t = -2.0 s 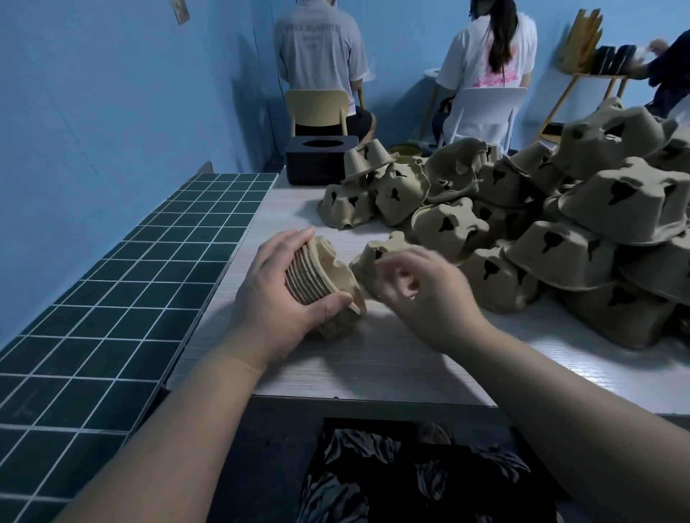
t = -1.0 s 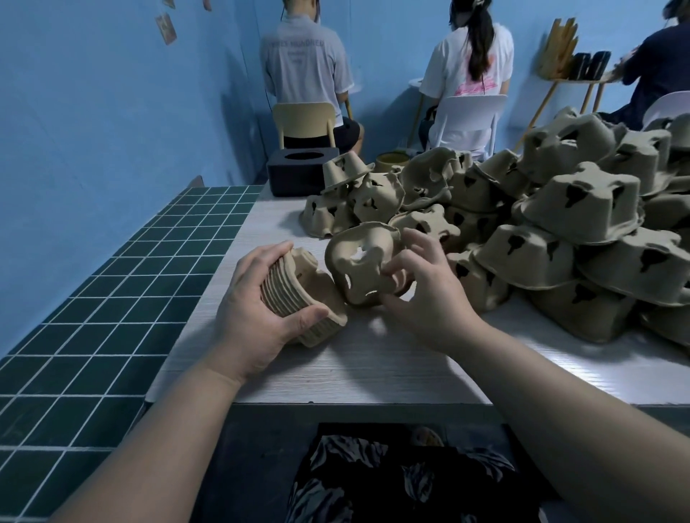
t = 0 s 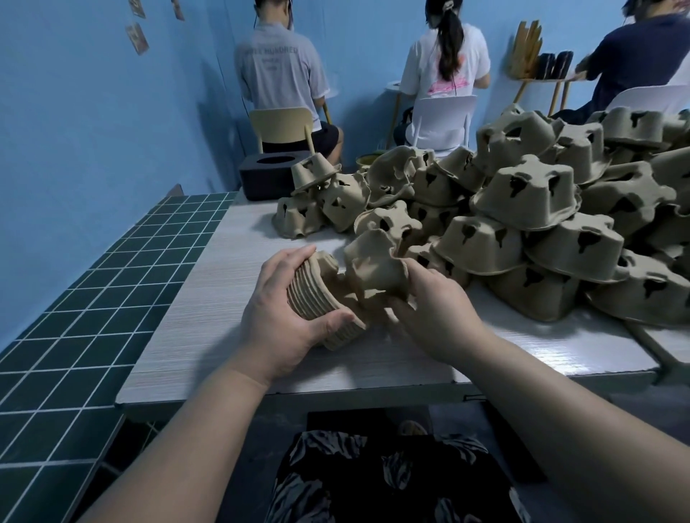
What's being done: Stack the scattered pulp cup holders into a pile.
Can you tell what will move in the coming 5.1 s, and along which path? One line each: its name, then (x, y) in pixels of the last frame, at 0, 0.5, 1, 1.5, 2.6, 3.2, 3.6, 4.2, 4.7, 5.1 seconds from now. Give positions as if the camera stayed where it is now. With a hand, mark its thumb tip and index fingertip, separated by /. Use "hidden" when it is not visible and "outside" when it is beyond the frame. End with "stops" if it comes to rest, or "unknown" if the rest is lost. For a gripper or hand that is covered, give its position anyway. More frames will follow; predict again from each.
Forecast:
stack of nested pulp cup holders: (323, 300) (323, 303) (324, 304) (323, 304) (342, 287) (412, 295) (411, 295) (399, 300) (396, 301) (391, 302)
pulp cup holder: (376, 267) (352, 269) (350, 257) (348, 265) hidden hidden hidden hidden hidden hidden
pulp cup holder: (480, 245) (480, 245) (480, 245) (480, 245) (480, 245) (477, 244) (456, 256) (445, 254) (408, 279) (421, 265)
left hand: (354, 316)/(318, 245) (354, 312)/(319, 244) (354, 316)/(314, 244) (353, 314)/(316, 244) (367, 303)/(329, 235) (442, 323)/(397, 241) (441, 320)/(395, 242) (428, 321)/(383, 247) (426, 317)/(376, 245) (424, 320)/(373, 245)
right hand: (389, 295)/(384, 255) (375, 276)/(375, 258) (386, 271)/(377, 262) (374, 261)/(372, 248) (385, 295)/(379, 272) (488, 265)/(491, 274) (487, 278)/(494, 278) (488, 272)/(487, 256) (450, 306)/(439, 298) (474, 269)/(467, 268)

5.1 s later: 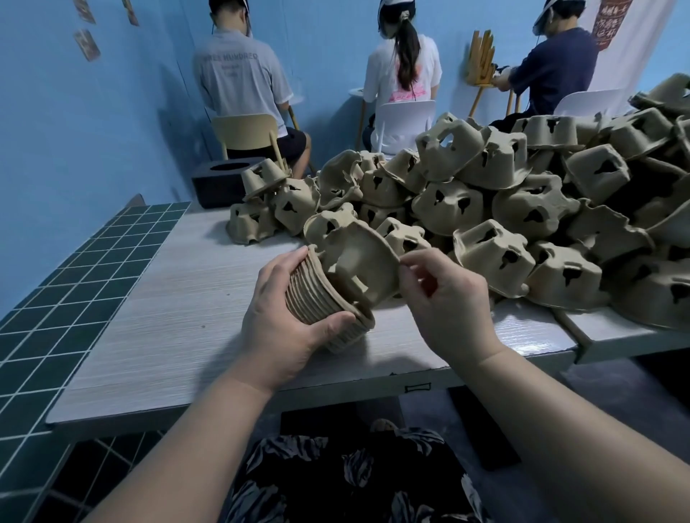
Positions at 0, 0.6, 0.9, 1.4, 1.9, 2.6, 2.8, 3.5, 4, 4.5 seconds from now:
pulp cup holder: (358, 264) (341, 267) (341, 276) hidden hidden hidden hidden hidden hidden hidden
pulp cup holder: (404, 238) (404, 238) (404, 238) (394, 243) (387, 250) (376, 258) (377, 245) (403, 259) (351, 266) (333, 272)
left hand: (354, 316)/(310, 246) (351, 314)/(307, 245) (351, 314)/(308, 248) (347, 307)/(308, 241) (346, 309)/(307, 242) (345, 305)/(306, 242) (345, 308)/(306, 243) (344, 311)/(305, 244) (339, 310)/(301, 245) (338, 310)/(299, 243)
right hand: (403, 265)/(398, 264) (376, 271)/(370, 256) (379, 297)/(367, 283) (387, 273)/(384, 251) (385, 275)/(406, 224) (388, 269)/(391, 206) (379, 273)/(403, 213) (421, 289)/(420, 282) (384, 289)/(374, 275) (369, 307)/(357, 296)

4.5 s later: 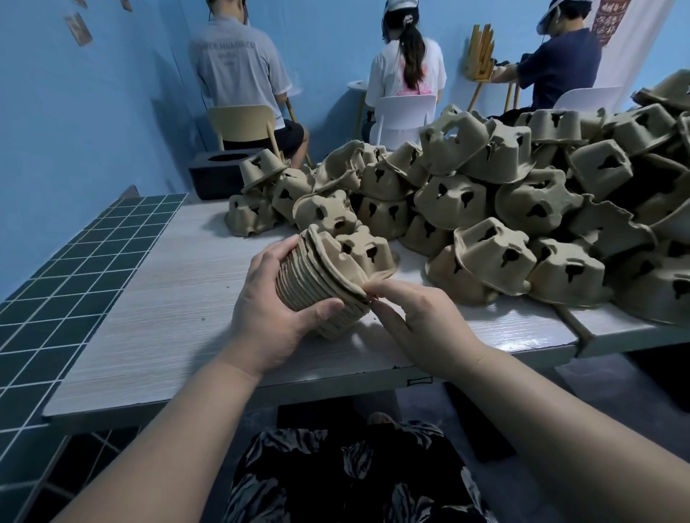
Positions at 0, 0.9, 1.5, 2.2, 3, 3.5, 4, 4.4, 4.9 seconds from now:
stack of nested pulp cup holders: (321, 286) (405, 285) (403, 285) (393, 294) (389, 292) (386, 295) (362, 288) stops
pulp cup holder: (495, 254) (479, 260) (472, 254) (488, 302) (479, 235) (402, 268) hidden hidden hidden
pulp cup holder: (458, 276) (458, 276) (458, 276) (458, 276) (458, 276) (458, 276) (434, 270) (439, 282) (448, 257)
left hand: (342, 302)/(301, 234) (425, 308)/(386, 235) (422, 311)/(383, 237) (418, 323)/(375, 242) (409, 324)/(369, 239) (408, 325)/(372, 241) (378, 318)/(334, 238) stops
right hand: (372, 300)/(359, 289) (491, 279)/(496, 251) (471, 277)/(506, 213) (494, 309)/(496, 247) (535, 258)/(507, 258) (443, 296)/(429, 279) (438, 255)/(448, 214) (433, 264)/(438, 222) (442, 259)/(459, 222)

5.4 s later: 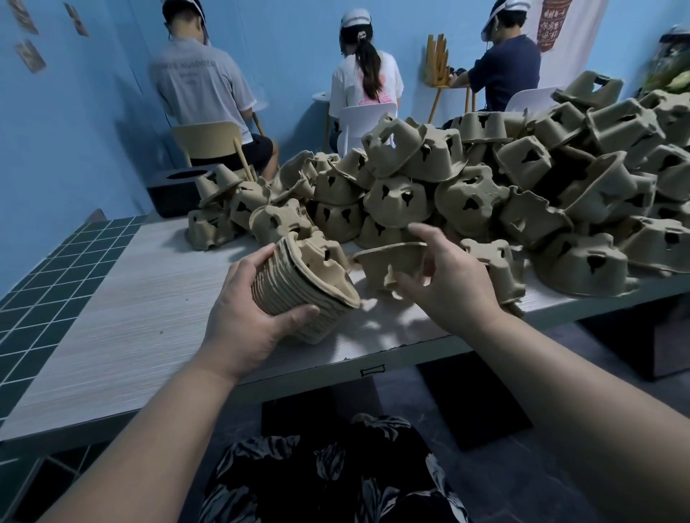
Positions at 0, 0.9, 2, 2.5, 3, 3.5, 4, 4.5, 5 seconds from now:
stack of nested pulp cup holders: (305, 287) (300, 289) (233, 276) (233, 275) (234, 277) (238, 277) (233, 278) stops
pulp cup holder: (392, 266) (317, 259) hidden hidden hidden hidden hidden hidden hidden
pulp cup holder: (322, 247) hidden (306, 262) (313, 260) (320, 263) (319, 275) (307, 220) (254, 249) (243, 257)
left hand: (317, 312)/(278, 244) (312, 311)/(272, 244) (248, 293)/(204, 239) (240, 292)/(203, 237) (240, 296)/(204, 239) (248, 296)/(209, 238) (241, 295)/(207, 239) (240, 295)/(205, 240) (238, 296)/(201, 239)
right hand: (397, 270)/(408, 227) (361, 276)/(352, 266) (302, 253)/(321, 226) (324, 265)/(339, 211) (342, 281)/(342, 262) (334, 288)/(331, 267) (338, 230)/(338, 225) (298, 263)/(289, 250) (289, 288)/(269, 272)

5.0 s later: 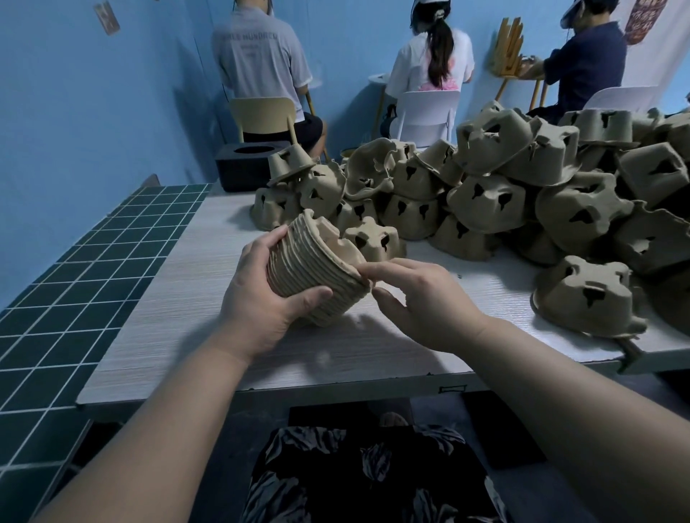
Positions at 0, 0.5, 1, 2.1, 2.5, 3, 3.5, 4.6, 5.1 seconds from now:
stack of nested pulp cup holders: (317, 270) (316, 266) (318, 266) (324, 268) (346, 271) (362, 271) (386, 273) (474, 277) (467, 278)
pulp cup holder: (373, 239) (367, 242) (397, 262) (435, 250) (441, 266) (445, 236) (432, 243) hidden hidden
pulp cup holder: (588, 297) (588, 297) (588, 297) (588, 297) (588, 297) (588, 297) (588, 297) (574, 297) (546, 273)
left hand: (329, 293)/(288, 224) (328, 289)/(285, 225) (328, 293)/(286, 227) (333, 292)/(291, 226) (357, 298)/(318, 225) (374, 297)/(332, 226) (407, 298)/(360, 226) (490, 308)/(448, 229) (483, 309)/(441, 229)
right hand: (376, 288)/(355, 268) (361, 237)/(377, 205) (390, 253)/(410, 218) (438, 268)/(452, 206) (447, 291)/(450, 232) (451, 250)/(459, 228) (454, 277)/(435, 249) (548, 294)/(573, 248) (530, 294)/(571, 244)

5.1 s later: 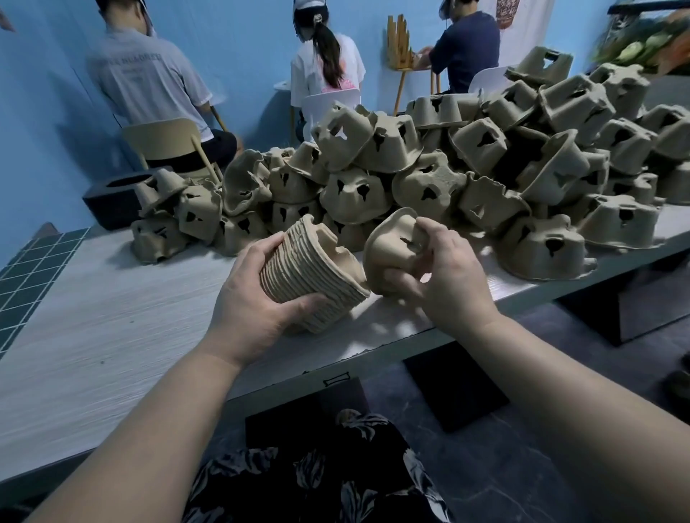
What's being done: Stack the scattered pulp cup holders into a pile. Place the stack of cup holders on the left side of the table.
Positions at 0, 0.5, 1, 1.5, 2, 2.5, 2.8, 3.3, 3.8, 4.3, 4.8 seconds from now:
stack of nested pulp cup holders: (314, 274) (311, 275) (310, 273) (303, 274) (298, 269) (285, 270) (250, 267) (103, 277) (82, 231) (92, 215) (81, 214)
pulp cup holder: (397, 252) (408, 277) (389, 219) (329, 241) (305, 238) hidden hidden hidden hidden hidden hidden
pulp cup holder: (158, 238) (158, 238) (158, 238) (158, 238) (158, 238) (158, 238) (158, 238) (158, 238) (150, 232) (141, 226) (207, 215)
pulp cup holder: (160, 190) (160, 190) (160, 190) (160, 190) (160, 190) (160, 190) (160, 190) (160, 190) (160, 190) (160, 190) (176, 182)
left hand: (324, 300)/(289, 232) (323, 300)/(286, 231) (322, 300)/(282, 233) (323, 299)/(274, 229) (316, 294)/(265, 205) (305, 293)/(253, 206) (265, 298)/(202, 216) (103, 315)/(48, 247) (79, 259)/(33, 202) (100, 237)/(57, 186) (182, 212)/(168, 162)
right hand: (387, 274)/(414, 221) (398, 270)/(413, 230) (408, 225)/(407, 222) (364, 264)/(349, 249) (341, 271)/(327, 259) (323, 265)/(314, 253) (278, 302)/(274, 252) (125, 285)/(110, 230) (95, 232)/(90, 188) (131, 209)/(117, 172) (179, 224)/(195, 183)

